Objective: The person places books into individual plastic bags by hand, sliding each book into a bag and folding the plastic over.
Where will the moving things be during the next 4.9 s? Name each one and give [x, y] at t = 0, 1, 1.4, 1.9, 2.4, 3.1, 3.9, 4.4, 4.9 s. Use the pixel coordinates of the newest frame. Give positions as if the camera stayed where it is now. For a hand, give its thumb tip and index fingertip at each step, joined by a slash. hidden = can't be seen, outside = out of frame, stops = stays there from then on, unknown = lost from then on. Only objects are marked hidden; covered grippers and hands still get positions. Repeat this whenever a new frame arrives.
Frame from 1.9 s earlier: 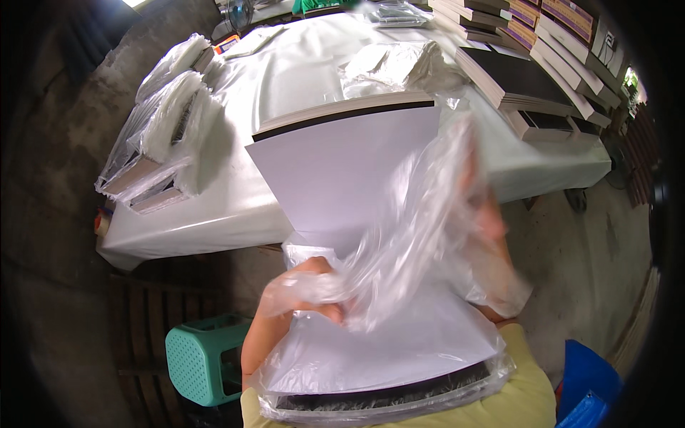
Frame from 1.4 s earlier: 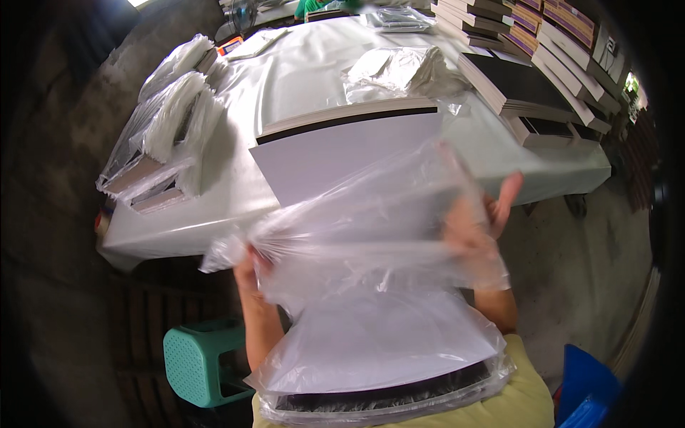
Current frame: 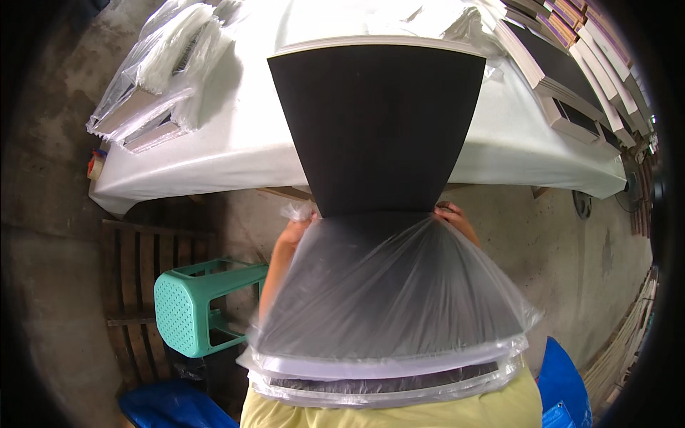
black and white board: [383, 291] [390, 318] stops
bunch of clear plastic bags: [298, 213] [299, 191] [274, 193] [319, 177] [310, 186] [253, 217] [237, 176] [278, 201] [269, 190]
clear plastic bag: [385, 294] [387, 311] stops
clear plastic bag: hidden [363, 157] [407, 163] [381, 170] [386, 188] [327, 230] [364, 185] [361, 160] [360, 125]
left hand: [315, 217]/[315, 215] [270, 145]/[299, 163] [211, 166]/[228, 182] [387, 161]/[381, 133] [346, 169]/[353, 158] [268, 196]/[305, 180] [231, 159]/[260, 137] [198, 192]/[245, 130] [276, 160]/[259, 122]
right hand: [439, 213]/[437, 207] [400, 111]/[398, 120] [473, 98]/[471, 80] [406, 135]/[413, 132] [439, 162]/[418, 155] [461, 290]/[447, 283] [476, 238]/[448, 163] [485, 195]/[465, 108] [485, 110]/[487, 71]

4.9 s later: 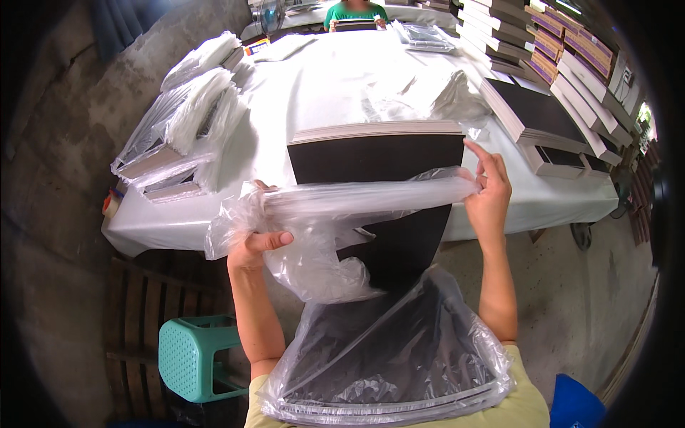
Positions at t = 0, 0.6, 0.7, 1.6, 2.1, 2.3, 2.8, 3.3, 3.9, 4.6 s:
black and white board: [378, 203] [377, 227] [375, 243] [389, 346] [385, 338] stops
bunch of clear plastic bags: [289, 251] [298, 268] [282, 283] [300, 295] [192, 274] [188, 244] [296, 254] [299, 241] [320, 243] [321, 254]
clear plastic bag: [364, 200] [372, 221] [371, 239] [388, 349] [385, 341] stops
clear plastic bag: hidden hidden hidden hidden hidden hidden [343, 235] [335, 219] [367, 222] [388, 240]
left hand: [296, 228]/[282, 195] [269, 215]/[270, 197] [270, 238]/[272, 227] [320, 286]/[319, 280] [140, 245]/[131, 231] [217, 214]/[224, 204] [309, 233]/[320, 203] [306, 213]/[314, 214] [387, 224]/[374, 191] [373, 245]/[365, 232]
right hand: [468, 177]/[467, 143] [464, 194]/[479, 165] [471, 207]/[488, 182] [430, 271]/[430, 269] [447, 239]/[443, 226] [385, 265]/[368, 240] [331, 244]/[335, 231] [346, 223]/[345, 205] [387, 208]/[394, 199] [429, 189]/[417, 198]

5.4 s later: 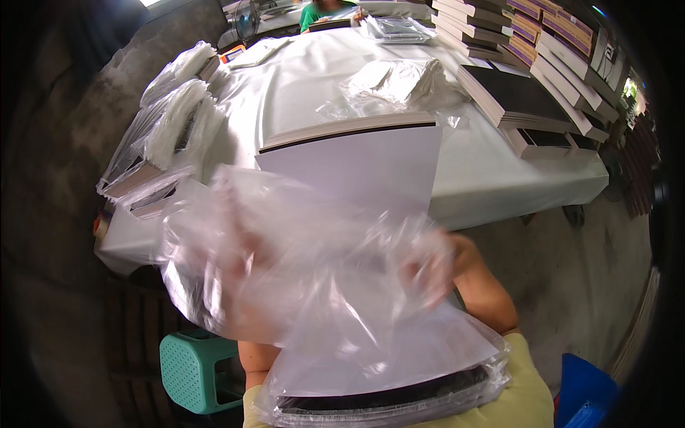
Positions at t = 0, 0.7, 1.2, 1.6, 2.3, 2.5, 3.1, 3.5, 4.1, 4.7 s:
black and white board: [355, 193] [348, 202] [351, 247] [380, 325] [376, 344] stops
bunch of clear plastic bags: [209, 262] [249, 271] [200, 241] [281, 274] [260, 267] [278, 260] [288, 253] [192, 262] [288, 248] [310, 262]
clear plastic bag: [321, 267] [329, 213] [336, 235] [383, 326] [376, 348] stops
clear plastic bag: hidden hidden hidden hidden hidden hidden [326, 217] [316, 257] [326, 230] [351, 229]
left hand: [210, 256]/[245, 213] [259, 216]/[239, 179] [244, 247]/[249, 236] [306, 286]/[306, 274] [215, 240]/[241, 201] [266, 224]/[292, 191] [266, 218]/[283, 213] [184, 235]/[184, 219] [294, 208]/[298, 206] [340, 251]/[328, 243]
right hand: [478, 292]/[430, 259] [436, 196]/[427, 150] [464, 186]/[466, 176] [436, 264]/[429, 253] [387, 234]/[387, 213] [308, 247]/[306, 225] [345, 187]/[340, 174] [400, 185]/[406, 175] [346, 222]/[354, 204] [375, 188]/[368, 199]

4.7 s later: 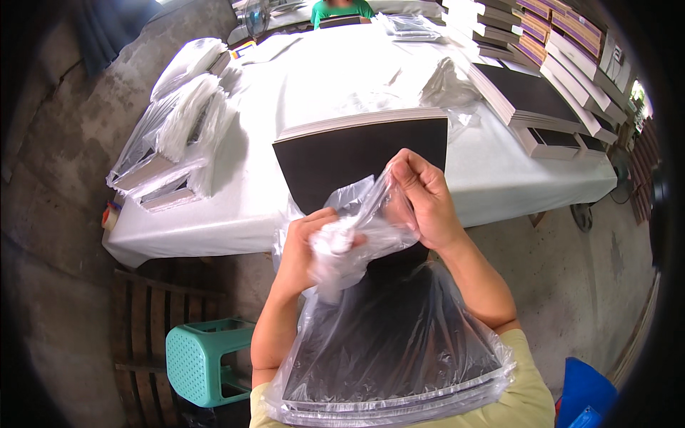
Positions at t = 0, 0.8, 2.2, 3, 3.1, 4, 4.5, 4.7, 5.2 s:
black and white board: [364, 184] [364, 184] [364, 184] [371, 222] [372, 232] [381, 301] [376, 223] [381, 301] [387, 336]
bunch of clear plastic bags: [326, 251] [255, 227] [285, 255] [271, 262] [263, 264] [298, 269] [283, 266] [271, 269] [311, 254]
clear plastic bag: [369, 219] [341, 253] [376, 221] [379, 224] [374, 229] [381, 303] [376, 226] [381, 301] [387, 339]
left hand: [357, 241]/[345, 233] [252, 214]/[280, 206] [296, 237]/[293, 197] [265, 235]/[259, 210] [264, 223]/[254, 199] [316, 270]/[316, 269] [289, 255]/[281, 243] [289, 298]/[292, 292] [276, 207]/[309, 170]
right hand: [395, 179]/[387, 190] [424, 241]/[386, 241] [508, 206]/[455, 182] [478, 186]/[485, 169] [488, 194]/[495, 187] [442, 269]/[440, 265] [445, 230]/[449, 217] [477, 290]/[468, 274] [350, 265]/[343, 215]

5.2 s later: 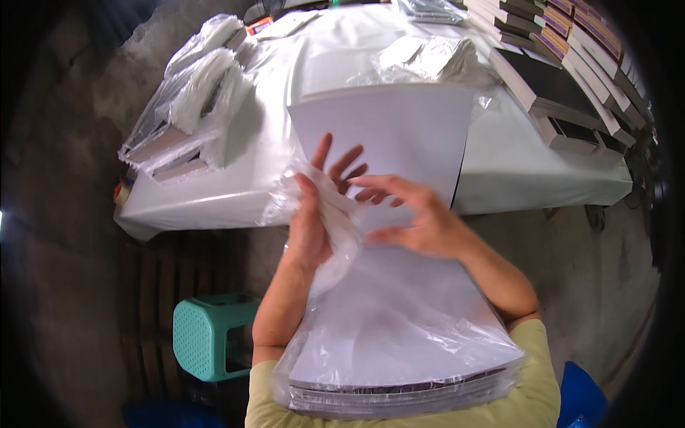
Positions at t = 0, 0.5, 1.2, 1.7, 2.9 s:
bunch of clear plastic bags: [326, 225] [337, 216] [238, 247] [334, 226] [267, 243]
clear plastic bag: hidden [361, 176] [396, 208] [384, 193] [434, 214]
left hand: [293, 173]/[328, 139] [368, 192]/[368, 179] [173, 216]/[182, 226] [390, 198]/[382, 183] [304, 252]/[327, 203]
right hand: [366, 238]/[362, 186] [382, 169]/[386, 167] [499, 152]/[498, 143] [416, 170]/[422, 169] [537, 236]/[516, 209]

